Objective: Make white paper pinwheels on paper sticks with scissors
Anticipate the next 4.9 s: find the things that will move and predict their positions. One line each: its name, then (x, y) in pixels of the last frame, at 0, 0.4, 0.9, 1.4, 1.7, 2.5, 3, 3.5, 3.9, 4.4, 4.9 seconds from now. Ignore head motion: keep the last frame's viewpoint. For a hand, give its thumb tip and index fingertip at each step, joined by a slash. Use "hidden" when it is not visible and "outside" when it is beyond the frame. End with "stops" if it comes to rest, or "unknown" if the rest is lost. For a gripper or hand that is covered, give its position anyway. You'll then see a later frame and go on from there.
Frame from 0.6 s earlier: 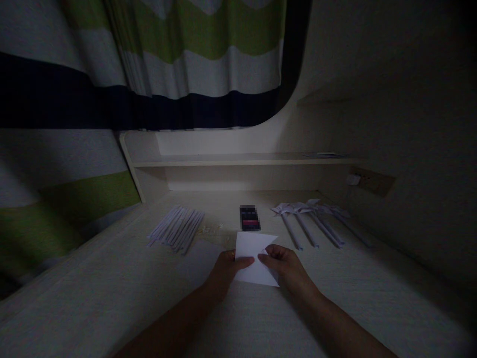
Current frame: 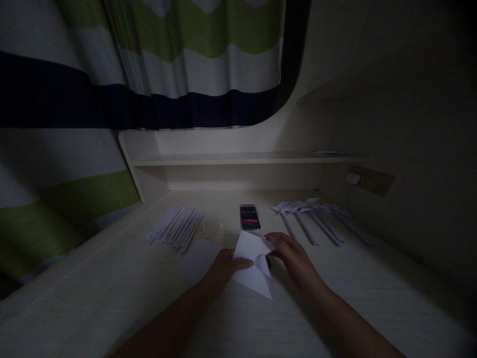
white paper pinwheel head: (254, 263) (257, 275) (252, 279) (252, 281) (251, 280) (251, 279) (252, 275) (255, 279) (255, 285) (255, 259) (253, 253)
left hand: (252, 264)/(253, 265) (254, 277)/(256, 273) (249, 277)/(253, 273) (250, 277)/(253, 273) (250, 276)/(253, 272) (251, 275)/(254, 271) (251, 273)/(255, 268) (253, 281)/(253, 274) (254, 286)/(252, 282) (251, 257)/(255, 252) (253, 259)/(256, 257)
right hand: (271, 238)/(267, 240) (262, 254)/(262, 254) (264, 267)/(256, 270) (265, 271)/(250, 275) (265, 273)/(252, 277) (264, 270)/(250, 274) (264, 270)/(249, 274) (265, 256)/(259, 252) (259, 282)/(261, 284) (262, 261)/(265, 264) (257, 256)/(260, 260)

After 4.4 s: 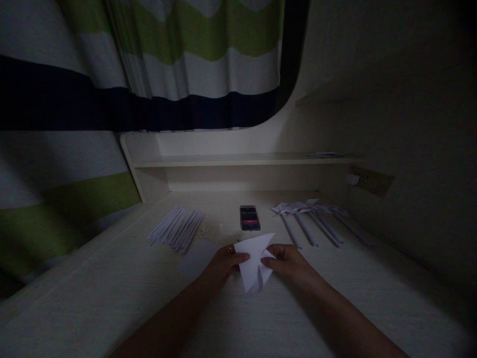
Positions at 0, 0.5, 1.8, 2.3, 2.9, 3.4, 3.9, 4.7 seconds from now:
white paper pinwheel head: (255, 260) (253, 254) (257, 284) (256, 283) (255, 282) (254, 279) (256, 278) (255, 263)
left hand: (251, 258)/(254, 252) (252, 259)/(255, 258) (255, 288)/(258, 281) (254, 283)/(258, 276) (253, 283)/(258, 274) (253, 279)/(257, 272) (252, 277)/(252, 273) (250, 254)/(254, 260)
right hand: (262, 261)/(265, 264) (256, 257)/(260, 260) (263, 267)/(256, 268) (265, 277)/(254, 280) (266, 274)/(253, 282) (266, 273)/(253, 281) (265, 257)/(262, 249) (261, 267)/(264, 269)

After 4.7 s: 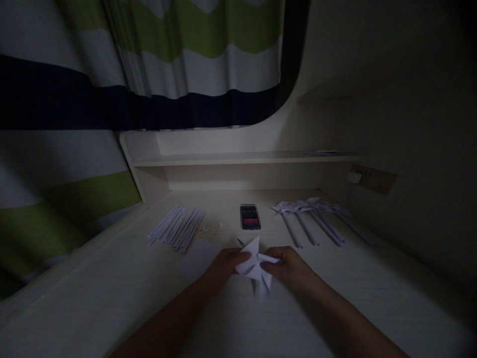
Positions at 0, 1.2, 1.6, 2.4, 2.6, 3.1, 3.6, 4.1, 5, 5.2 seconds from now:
white paper pinwheel head: (256, 263) (251, 251) (253, 254) (259, 264) (261, 271) (258, 274) (256, 276) (254, 276) (254, 272) (254, 267)
left hand: (251, 253)/(254, 259) (252, 259)/(254, 259) (252, 263)/(256, 261) (257, 271)/(259, 270) (258, 281)/(259, 280) (256, 278)/(261, 272) (254, 277)/(256, 276) (253, 277)/(257, 275) (255, 273)/(257, 272) (253, 268)/(256, 266)
right hand: (262, 266)/(264, 268) (255, 255)/(260, 260) (258, 260)/(262, 264) (270, 240)/(268, 240) (265, 250)/(264, 251) (264, 257)/(263, 259) (266, 270)/(254, 274) (265, 271)/(253, 275) (265, 271)/(251, 272) (274, 259)/(259, 256)

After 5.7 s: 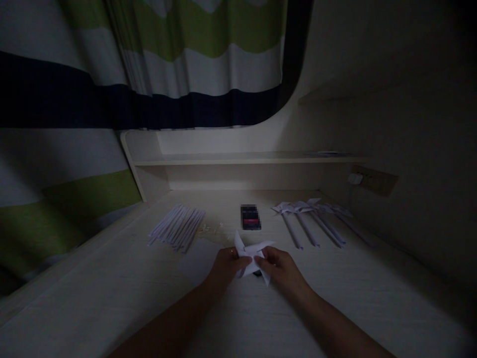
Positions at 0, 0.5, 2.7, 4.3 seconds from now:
white paper pinwheel head: (252, 256) (251, 256) hidden (241, 242)
black-handled scissors: (257, 273) (257, 273) (259, 264) (267, 244)

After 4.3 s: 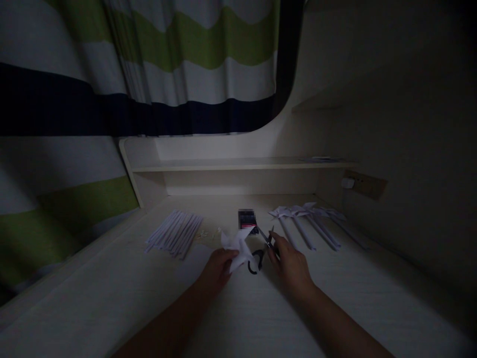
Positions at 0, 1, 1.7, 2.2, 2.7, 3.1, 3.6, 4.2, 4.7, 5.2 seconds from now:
white paper pinwheel head: (239, 248) (241, 252) (242, 255) (244, 258) (245, 256) (247, 263) (245, 255) (247, 264) (245, 255) (246, 259)
black-handled scissors: (265, 249) (271, 271) (266, 277) (270, 286) (275, 280) (276, 295) (273, 273) (273, 293) (273, 276) (272, 289)
left hand: (239, 254)/(236, 255) (242, 255)/(241, 260) (243, 258)/(244, 263) (244, 261)/(245, 261) (241, 260)/(242, 261) (242, 264)/(242, 267) (240, 260)/(241, 261) (242, 267)/(243, 273) (240, 261)/(241, 260) (240, 263)/(241, 266)
right hand: (270, 249)/(269, 234) (257, 266)/(253, 270) (259, 271)/(247, 265) (259, 275)/(250, 270) (255, 265)/(259, 282) (259, 277)/(253, 275) (253, 264)/(256, 282) (259, 282)/(253, 278) (255, 267)/(255, 276) (258, 279)/(251, 275)

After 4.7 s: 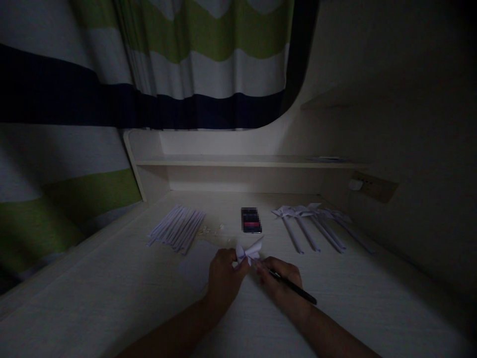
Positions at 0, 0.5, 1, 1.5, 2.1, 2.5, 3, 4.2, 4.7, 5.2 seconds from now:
black-handled scissors: (277, 276) (276, 289) (277, 288) (275, 271) (277, 290) (275, 269) (276, 281) (276, 271) (277, 290) (276, 270)
right hand: (260, 266)/(258, 275) (262, 278)/(255, 274) (261, 278)/(256, 276) (258, 258)/(259, 271) (261, 279)/(256, 277) (257, 259)/(258, 269) (259, 275)/(255, 277) (259, 258)/(258, 269) (261, 276)/(256, 276) (257, 258)/(259, 271)

